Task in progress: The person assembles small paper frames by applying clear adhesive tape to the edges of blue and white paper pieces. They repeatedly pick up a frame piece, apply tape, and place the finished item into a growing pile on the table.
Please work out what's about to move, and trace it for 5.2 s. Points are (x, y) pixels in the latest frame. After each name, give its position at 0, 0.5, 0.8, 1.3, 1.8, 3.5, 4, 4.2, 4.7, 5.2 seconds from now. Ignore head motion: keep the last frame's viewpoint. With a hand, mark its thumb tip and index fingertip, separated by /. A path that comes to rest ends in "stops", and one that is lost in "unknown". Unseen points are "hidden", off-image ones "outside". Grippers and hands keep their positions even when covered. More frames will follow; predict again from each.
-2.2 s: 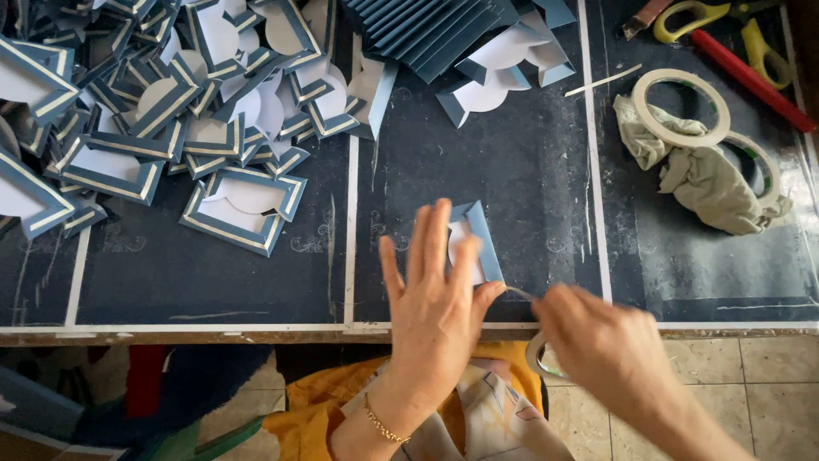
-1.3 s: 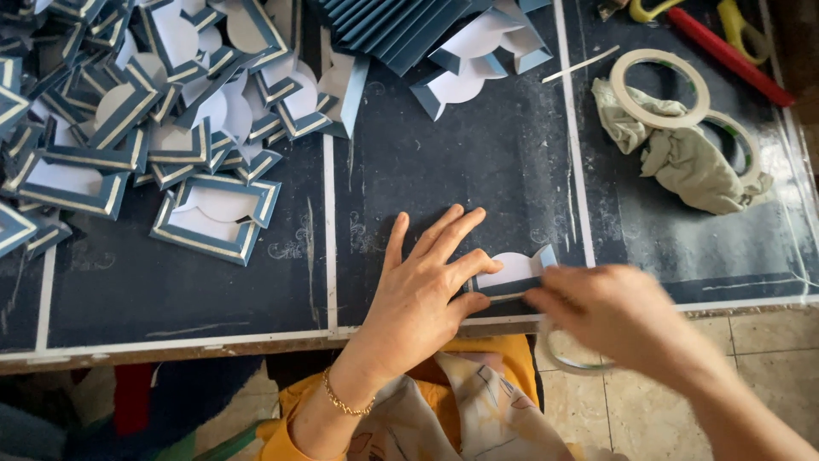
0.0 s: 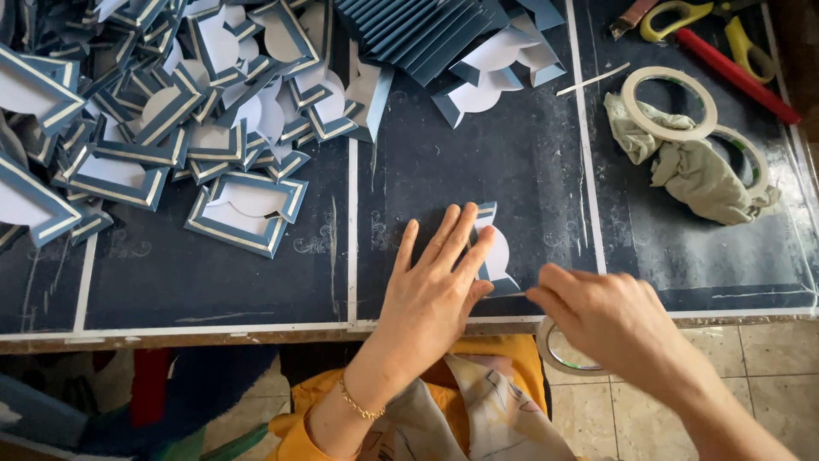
thin white tape roll: (572, 343) (574, 337) (573, 338) (564, 317) (561, 270) (561, 270) (547, 294) (551, 320) (530, 331) (510, 337)
blue and white paper frame piece: (490, 251) (497, 247) (496, 246) (492, 242) (330, 172) (286, 180) stops
blue and white paper frame piece: hidden hidden hidden hidden hidden (459, 128) (461, 137) (467, 151) (416, 244) (436, 258)
blue and white paper frame piece: hidden hidden hidden hidden hidden (428, 126) (428, 123) (427, 126) (437, 151) (437, 151)
left hand: (486, 281)/(492, 231) (501, 289)/(492, 231) (493, 288)/(499, 237) (508, 282)/(510, 252) (391, 228)/(395, 195) (364, 218)/(383, 193) (477, 191)/(482, 157) (484, 169)/(490, 173) (433, 271)/(430, 225) (409, 276)/(452, 254)
right hand: (532, 297)/(562, 300) (530, 282)/(555, 293) (528, 284)/(555, 290) (547, 298)/(537, 230) (549, 47)/(561, 46) (620, 208)/(600, 185) (581, 264)/(563, 255) (582, 296)/(568, 301) (521, 291)/(518, 305) (482, 292)/(490, 313)

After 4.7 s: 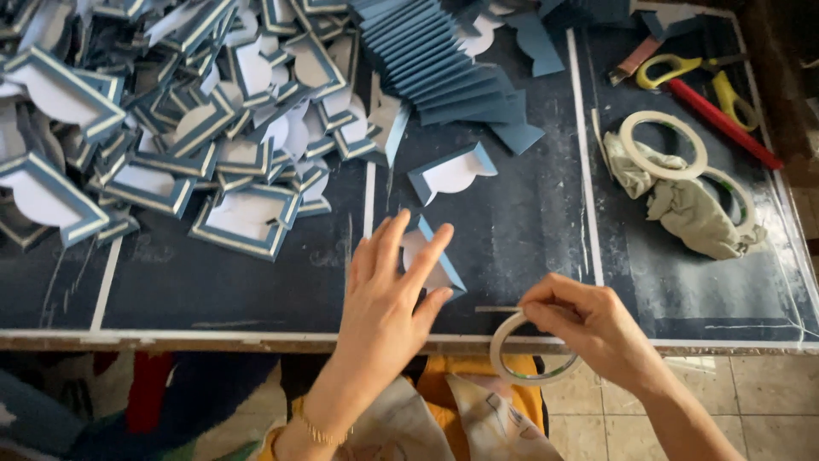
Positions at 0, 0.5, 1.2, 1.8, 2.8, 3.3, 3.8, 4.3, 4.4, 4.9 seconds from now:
thin white tape roll: (535, 348) (516, 353) (523, 357) hidden (622, 347) (572, 384) (584, 373) (596, 361) stops
blue and white paper frame piece: (433, 259) (449, 273) (450, 269) (463, 269) (511, 298) (503, 282) (496, 283) (502, 280) stops
left hand: (446, 285)/(447, 241) (422, 290)/(464, 270) (452, 303)/(466, 272) (469, 308)/(464, 263) (477, 321)/(488, 303) (501, 364)/(494, 290) (495, 314)/(484, 258) (503, 322)/(493, 261) (505, 327)/(493, 260) (508, 310)/(497, 288)
right hand: (528, 308)/(525, 322) (491, 308)/(498, 328) (491, 303)/(505, 314) (530, 357)/(529, 380) (567, 299)/(598, 315) (539, 321)/(560, 322) (543, 360)/(558, 367) (545, 304)/(575, 316) (546, 302)/(580, 315) (548, 303)/(572, 313)

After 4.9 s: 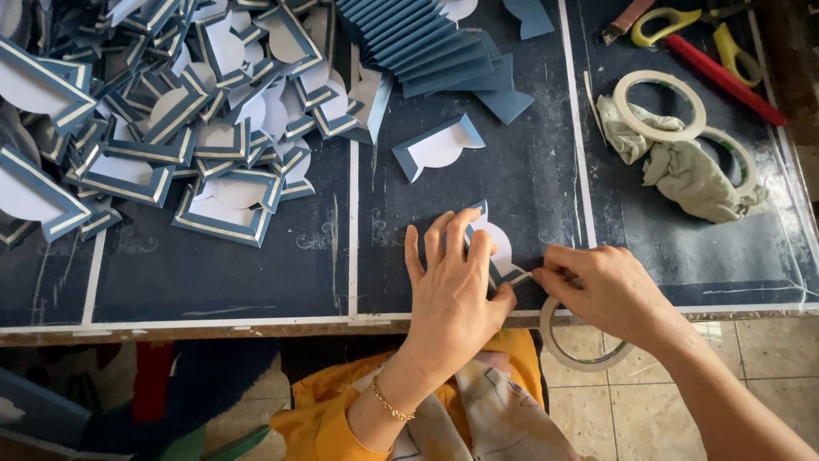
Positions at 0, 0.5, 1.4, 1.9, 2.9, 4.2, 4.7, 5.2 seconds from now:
thin white tape roll: (586, 330) (569, 335) (609, 320) (578, 326) (588, 324) (630, 324) (586, 354) (589, 342)
blue and white paper frame piece: (494, 248) (499, 241) (324, 186) stops
blue and white paper frame piece: (438, 147) (438, 147) (484, 182) (474, 229) (472, 233) (534, 269) (526, 258) (495, 249)
left hand: (498, 284)/(484, 262) (512, 272)/(504, 246) (447, 175)/(467, 160) (480, 268)/(494, 221) (480, 271)/(483, 265) (495, 287)/(510, 273) (478, 282)/(508, 262) (494, 278)/(485, 220)
right hand: (540, 275)/(564, 284) (547, 282)/(561, 302) (583, 254)/(597, 277) (551, 273)/(557, 289) (532, 270)/(563, 284) (580, 276)/(615, 292) (552, 289)/(568, 293) (552, 323)/(560, 322)

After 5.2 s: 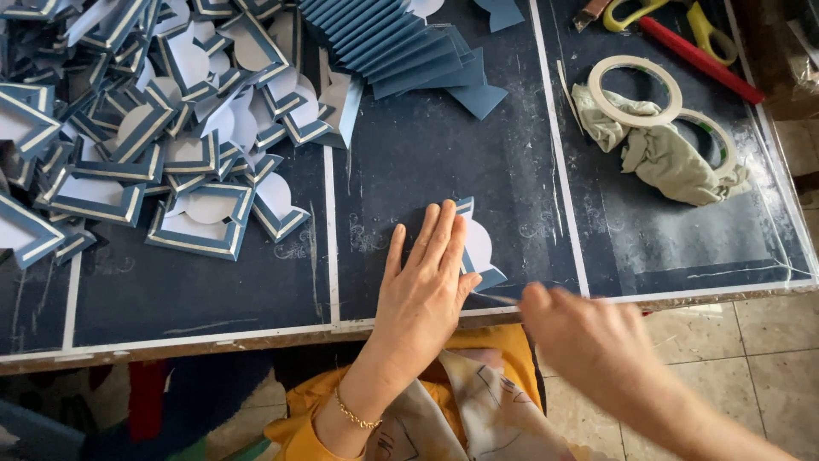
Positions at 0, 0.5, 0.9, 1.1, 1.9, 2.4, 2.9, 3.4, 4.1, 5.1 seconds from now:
thin white tape roll: (577, 333) (580, 321) (572, 325) (562, 355) (597, 308) (597, 308) (552, 323) (511, 312) (541, 330) (544, 330)
blue and white paper frame piece: (475, 246) (478, 244) (481, 245) (481, 244) (269, 194) stops
blue and white paper frame piece: hidden hidden hidden hidden hidden (439, 77) (441, 201) (397, 117) (448, 252) (438, 246)
blue and white paper frame piece: hidden hidden hidden hidden hidden (433, 127) (393, 174) (338, 95) (351, 112) (351, 112)
blue and white paper frame piece: hidden hidden hidden hidden hidden (456, 111) (404, 106) stops
fanned stack of folded blue papers: (380, 42) (380, 42) (380, 42) (380, 42) (371, 13) (363, 41) stops
left hand: (477, 275)/(465, 217) (481, 286)/(479, 227) (492, 274)/(487, 238) (490, 275)/(490, 243) (489, 107)/(469, 80) (385, 77)/(391, 72) (423, 249)/(437, 208) (391, 156)/(383, 155) (444, 281)/(473, 225) (438, 288)/(455, 275)
right hand: (539, 316)/(547, 315) (524, 270)/(553, 278) (528, 275)/(549, 277) (551, 302)/(574, 320) (564, 240)/(580, 258) (565, 238)/(585, 257) (527, 287)/(535, 298) (465, 259)/(477, 263) (522, 293)/(535, 311) (488, 283)/(519, 295)

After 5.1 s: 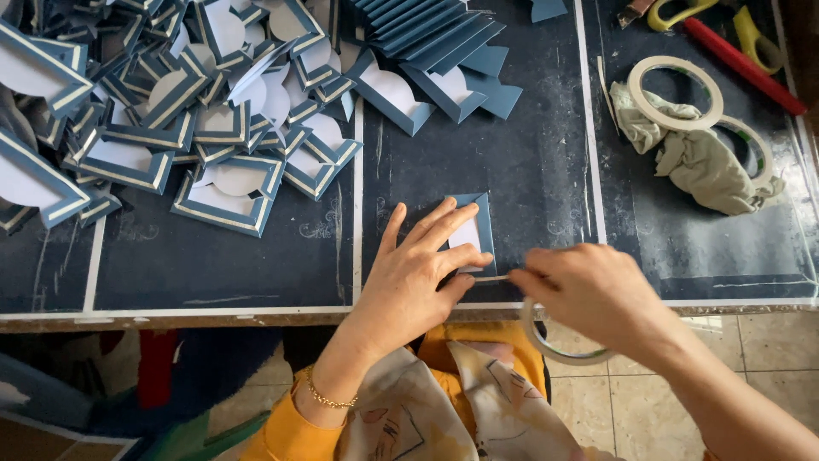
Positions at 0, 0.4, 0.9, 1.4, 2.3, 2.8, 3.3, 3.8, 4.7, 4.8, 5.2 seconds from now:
thin white tape roll: (569, 328) (568, 329) (566, 330) (637, 311) (611, 323) (596, 329) (590, 329) (598, 323) (581, 327) (588, 330) (575, 325)
blue and white paper frame piece: (470, 236) (473, 239) (524, 262) (529, 263) (503, 247) (509, 247) (511, 245) (453, 211) (338, 145) stops
blue and white paper frame piece: (389, 93) (389, 93) (389, 93) (389, 93) (389, 93) (389, 93) (389, 93) (389, 93) (492, 222) (489, 222) (514, 235)
left hand: (467, 278)/(485, 265) (489, 274)/(481, 225) (495, 280)/(503, 274) (493, 291)/(501, 279) (502, 276)/(490, 213) (505, 280)/(506, 222) (523, 277)/(516, 220) (465, 255)/(456, 212) (492, 199)/(498, 156) (485, 197)/(496, 161) (512, 279)/(519, 209)
right hand: (514, 277)/(545, 291) (541, 306)/(551, 323) (529, 286)/(550, 292) (578, 267)/(605, 279) (516, 345)/(535, 324) (542, 275)/(568, 285) (544, 275)/(570, 279) (580, 281)/(590, 295) (578, 296)/(587, 314) (583, 296)/(587, 312) (559, 285)/(567, 301)

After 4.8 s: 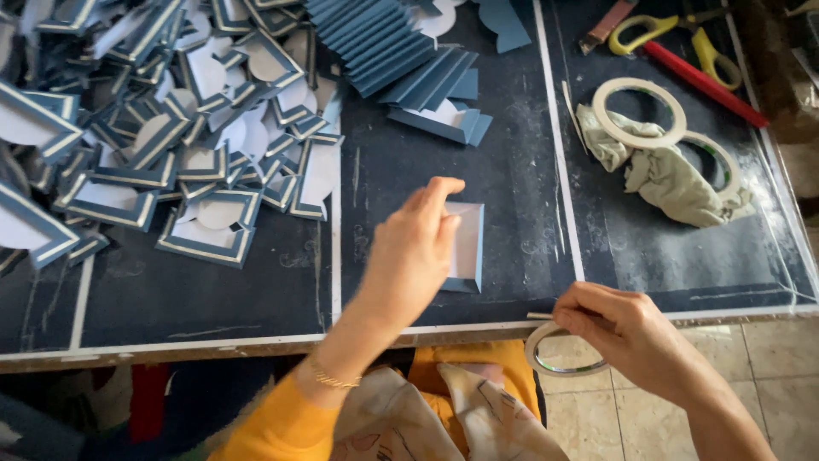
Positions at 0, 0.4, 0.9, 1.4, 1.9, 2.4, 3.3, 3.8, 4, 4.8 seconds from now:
thin white tape roll: (568, 348) (553, 344) (538, 336) (547, 350) (550, 339) (587, 339) (580, 352) (647, 331) (649, 330) hidden
blue and white paper frame piece: (462, 246) (489, 257) (485, 261) (482, 253) (479, 251) (481, 254) (536, 283) (540, 282) (541, 282) (489, 256)
left hand: (456, 223)/(464, 188) (489, 300)/(492, 232) (488, 298)/(486, 218) (480, 289)/(499, 252) (460, 280)/(498, 265) (482, 291)/(494, 287) (499, 291)/(523, 292) (504, 307)/(517, 296) (505, 307)/(519, 294) (488, 283)/(475, 225)
right hand: (561, 314)/(567, 330) (536, 304)/(545, 320) (518, 292)/(513, 293) (527, 301)/(528, 315) (507, 293)/(523, 307) (524, 288)/(554, 297) (536, 307)/(555, 308) (584, 289)/(611, 296) (587, 283)/(620, 297) (540, 337)/(532, 329)

